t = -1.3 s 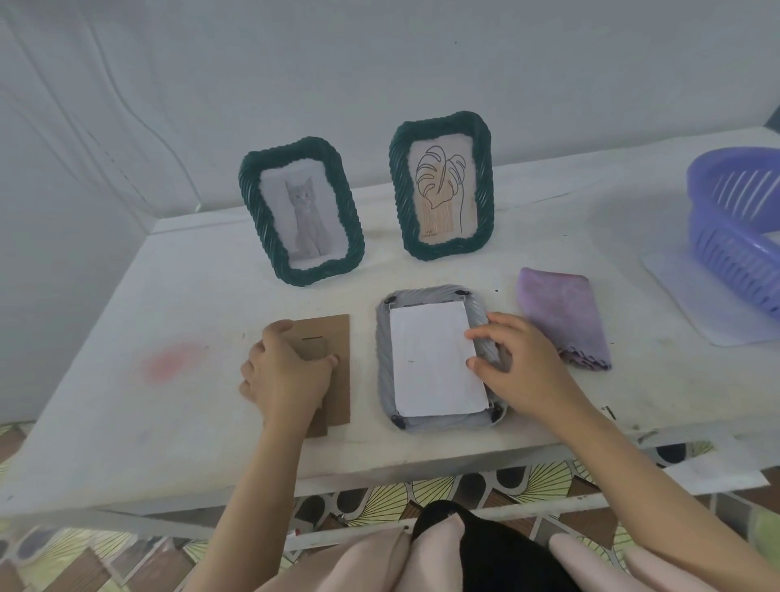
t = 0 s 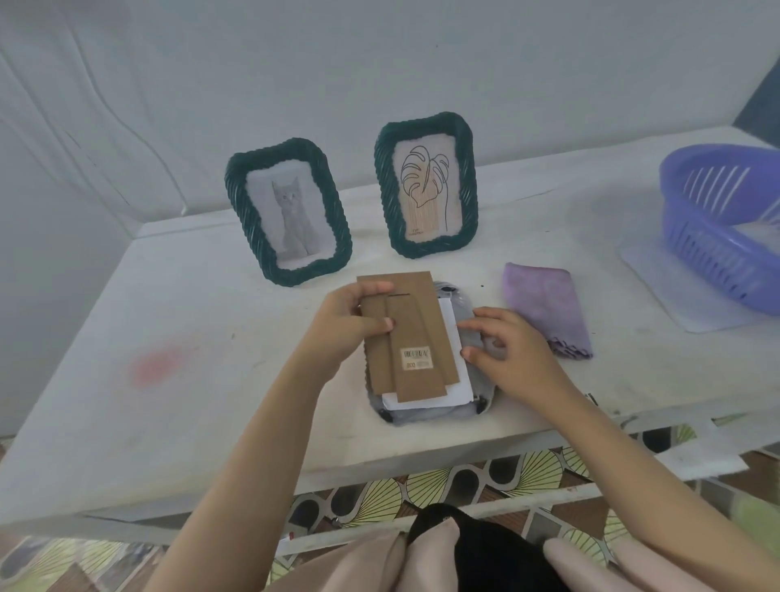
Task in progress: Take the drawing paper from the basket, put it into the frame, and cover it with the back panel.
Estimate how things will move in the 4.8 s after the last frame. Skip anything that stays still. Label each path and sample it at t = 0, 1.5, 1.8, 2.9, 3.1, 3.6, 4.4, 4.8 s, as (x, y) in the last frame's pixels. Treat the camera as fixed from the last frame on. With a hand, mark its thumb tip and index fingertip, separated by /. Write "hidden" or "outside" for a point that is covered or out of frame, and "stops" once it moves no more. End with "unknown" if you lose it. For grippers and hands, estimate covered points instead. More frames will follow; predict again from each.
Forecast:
brown cardboard back panel: (407, 336) (399, 337) (417, 344) (423, 353) stops
left hand: (389, 326)/(394, 289) (377, 325)/(383, 290) (398, 331)/(405, 296) (408, 340)/(396, 298) (415, 344)/(397, 304) (411, 341)/(381, 287) (412, 342)/(388, 293) (406, 339)/(390, 294)
right hand: (462, 346)/(452, 319) (448, 371)/(446, 314) (474, 332)/(457, 315) (459, 360)/(456, 311) (459, 350)/(453, 312) (440, 319)/(449, 272) (442, 321)/(441, 284) (447, 318)/(442, 283)

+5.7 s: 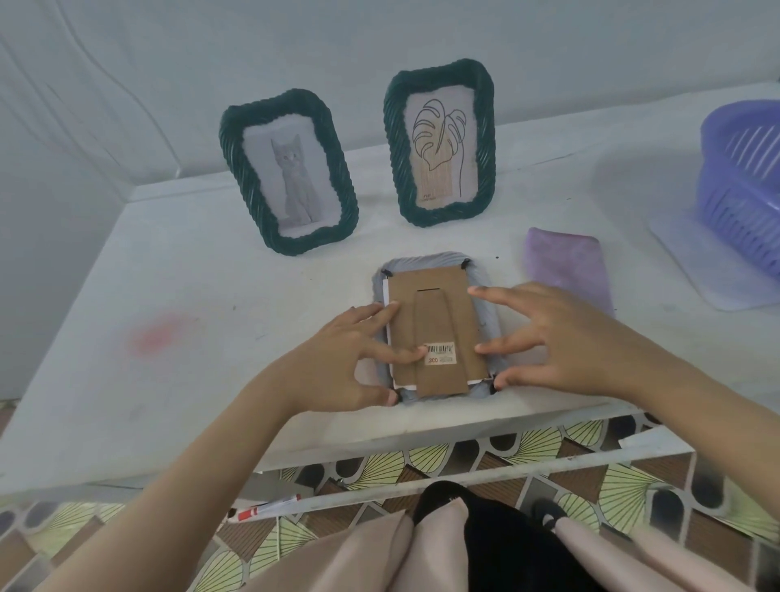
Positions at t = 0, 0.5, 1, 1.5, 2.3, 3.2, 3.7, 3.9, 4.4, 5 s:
brown cardboard back panel: (435, 330) (434, 329) (433, 327) (432, 327) (431, 327) (432, 328) (432, 328) (432, 325) (393, 301) hidden
gray picture frame: (439, 327) (437, 326) (434, 325) (434, 325) (433, 326) (434, 327) (435, 327) (436, 324) (398, 299) (427, 296)
left hand: (403, 398)/(433, 350) (404, 390)/(424, 348) (403, 387)/(424, 348) (404, 388)/(424, 351) (399, 385)/(414, 367) (400, 387)/(417, 365) (407, 375)/(429, 343) (424, 358)/(435, 338) (425, 266)/(367, 190) (366, 315)/(378, 263)
right hand: (488, 385)/(468, 354) (489, 382)/(479, 360) (486, 389)/(502, 374) (484, 367)/(475, 363) (489, 373)/(471, 349) (488, 375)/(471, 352) (484, 372)/(471, 345) (485, 349)/(488, 292) (490, 260)/(449, 242) (475, 305)/(490, 257)

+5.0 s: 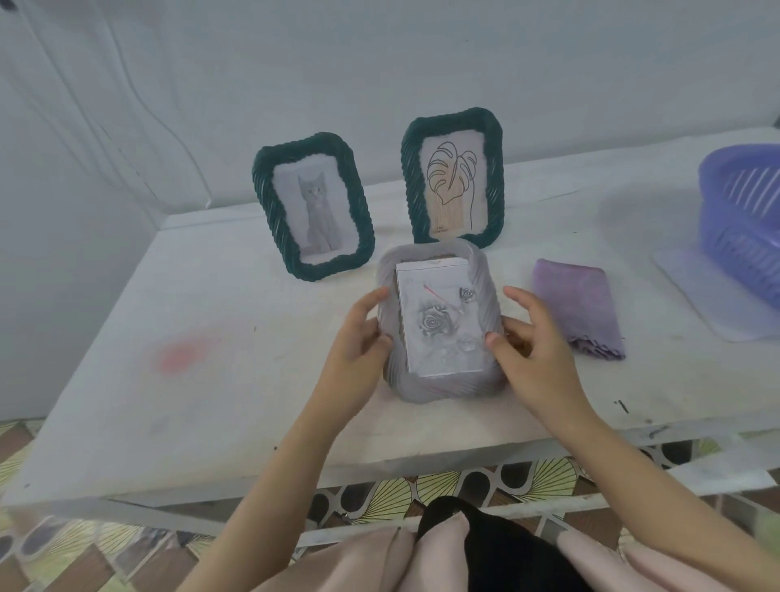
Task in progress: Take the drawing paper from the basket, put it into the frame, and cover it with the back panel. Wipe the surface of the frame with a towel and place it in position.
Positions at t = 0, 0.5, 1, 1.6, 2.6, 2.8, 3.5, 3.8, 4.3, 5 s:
gray picture frame: (440, 321) (450, 337) (453, 337) (450, 336) (449, 335) (448, 335) (447, 335) (445, 335) (450, 336) (456, 323)
purple folded towel: (579, 308) (579, 308) (569, 286) (438, 328) (440, 313) (440, 354) (434, 352) (478, 362) (567, 309) (587, 314)
left hand: (381, 338)/(394, 289) (405, 350)/(408, 311) (430, 391)/(411, 315) (430, 392)/(401, 310) (429, 391)/(401, 311) (430, 392)/(400, 313) (429, 391)/(402, 313) (429, 394)/(401, 311) (429, 389)/(401, 310) (399, 333)/(405, 298)
right hand: (487, 330)/(500, 285) (507, 321)/(507, 289) (560, 292)/(553, 265) (441, 351)/(422, 310) (438, 326)/(427, 294) (438, 381)/(416, 347) (435, 372)/(418, 334) (483, 384)/(462, 355) (562, 311)/(567, 292) (490, 338)/(500, 272)

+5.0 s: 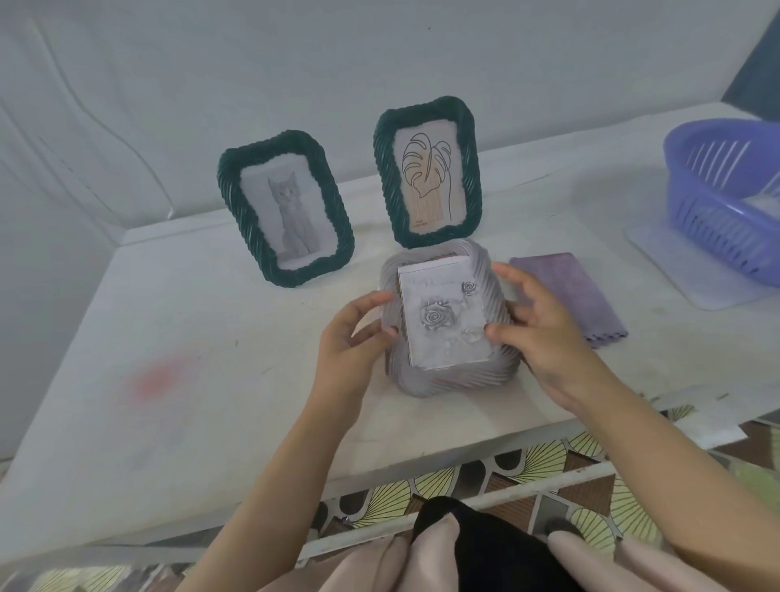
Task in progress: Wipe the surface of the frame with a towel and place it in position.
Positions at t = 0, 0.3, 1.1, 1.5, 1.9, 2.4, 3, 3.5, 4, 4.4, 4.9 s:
gray picture frame: (447, 317) (474, 288) (598, 167) (576, 131) (567, 134) (560, 149) (573, 149) stops
translucent white sheet: (692, 266) (692, 266) (692, 266) (692, 266) (692, 266) (692, 266) (692, 266) (692, 266) (692, 266) (716, 261) (663, 207)
purple plastic basket: (734, 200) (734, 200) (734, 200) (734, 200) (734, 200) (734, 200) (734, 200) (734, 200) outside outside outside
left hand: (390, 333)/(394, 297) (411, 299)/(388, 256) (523, 196)/(536, 101) (517, 154)/(534, 66) (511, 154)/(521, 73) (509, 167)/(524, 87) (519, 169)/(516, 101) (637, 230)/(629, 206) (648, 244)/(631, 211) (667, 222)/(669, 189) (601, 184)/(649, 164)
right hand: (482, 329)/(487, 262) (520, 299)/(546, 217) (700, 84)/(672, 58) (639, 71)/(619, 54) (621, 82)/(618, 42) (607, 105)/(602, 68) (636, 101)/(622, 65) outside outside outside outside

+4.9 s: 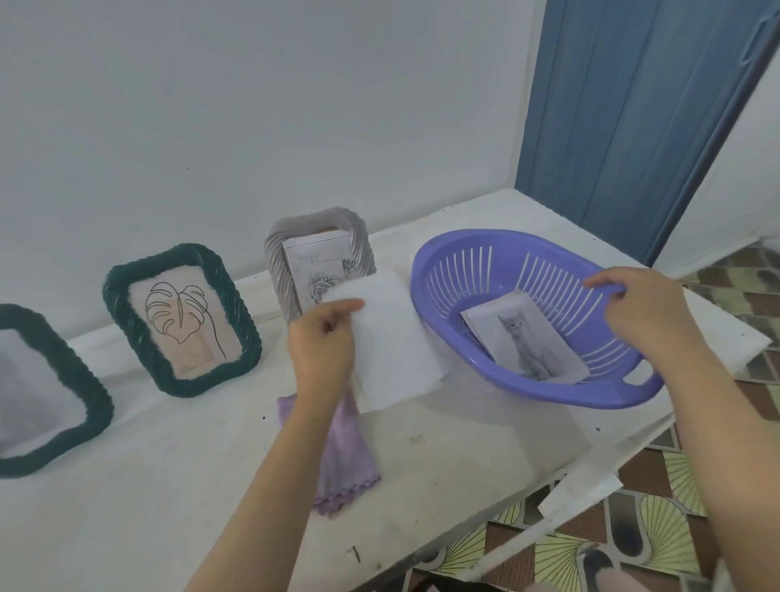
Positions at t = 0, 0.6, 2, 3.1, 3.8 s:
purple folded towel: (335, 452) (335, 452) (335, 452) (315, 445) (397, 383)
translucent white sheet: (388, 341) (500, 280) (515, 330) stops
purple plastic basket: (539, 319) (562, 334) (536, 317) (534, 309) (534, 309)
left hand: (336, 319)/(364, 300) (455, 263)/(460, 232) (465, 328)/(450, 278) (260, 462)/(258, 422) (245, 487)/(241, 437)
right hand: (614, 289)/(588, 277) (550, 265)/(548, 224) (587, 276)/(572, 259) (306, 462)/(315, 407) (389, 419)/(400, 381)

